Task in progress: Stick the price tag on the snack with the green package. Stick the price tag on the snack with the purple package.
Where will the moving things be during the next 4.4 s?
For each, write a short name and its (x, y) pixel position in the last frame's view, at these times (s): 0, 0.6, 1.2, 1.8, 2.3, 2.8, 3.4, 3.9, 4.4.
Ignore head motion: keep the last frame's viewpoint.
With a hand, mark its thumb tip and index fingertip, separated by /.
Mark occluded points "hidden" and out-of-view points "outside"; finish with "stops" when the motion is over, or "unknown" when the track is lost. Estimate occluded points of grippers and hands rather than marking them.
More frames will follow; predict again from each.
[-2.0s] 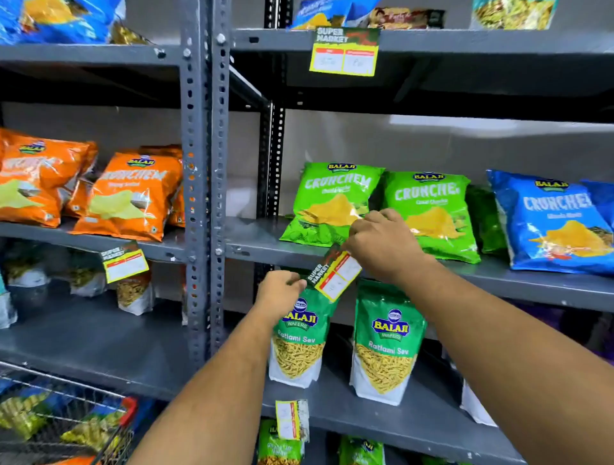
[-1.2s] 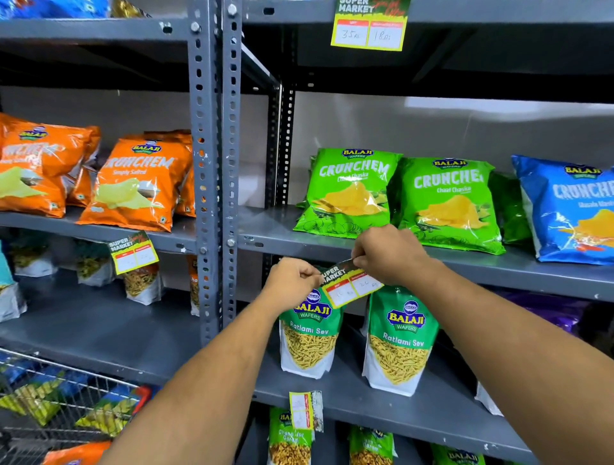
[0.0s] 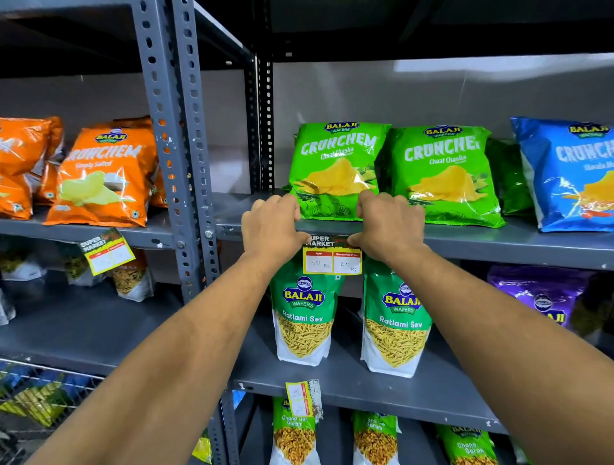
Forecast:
left hand: (312, 236)/(295, 221) (344, 197)/(341, 154) outside outside outside outside outside outside outside
right hand: (346, 240)/(364, 209) (474, 233)/(482, 188) outside outside outside outside outside outside outside

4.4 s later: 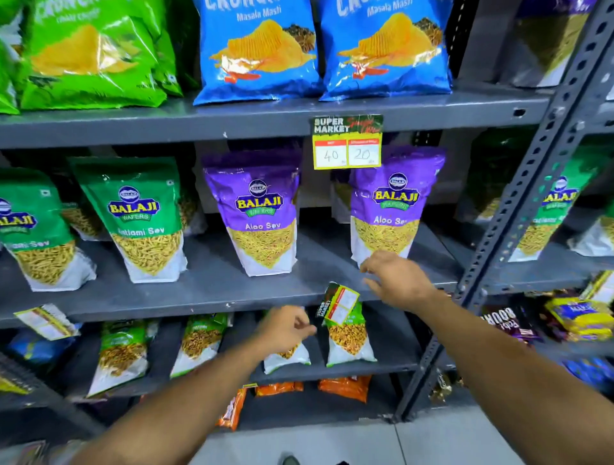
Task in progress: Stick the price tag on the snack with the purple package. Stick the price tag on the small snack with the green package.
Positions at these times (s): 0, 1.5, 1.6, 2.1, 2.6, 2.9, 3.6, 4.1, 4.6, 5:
left hand: (314, 328)/(302, 332) (310, 307)/(308, 311) (309, 305)/(307, 307) (300, 301)/(306, 304) (309, 298)/(302, 285) (294, 290)/(286, 266) (117, 374)/(106, 340) outside (35, 297)/(44, 295) (40, 311)/(51, 311)
right hand: (367, 280)/(363, 270) (352, 303)/(354, 304) (350, 301)/(352, 304) (351, 296)/(351, 299) (349, 295)/(358, 279) (363, 296)/(364, 271) (295, 338)/(287, 307) (97, 349)/(107, 339) (69, 339)/(66, 342) (74, 337)/(75, 341)

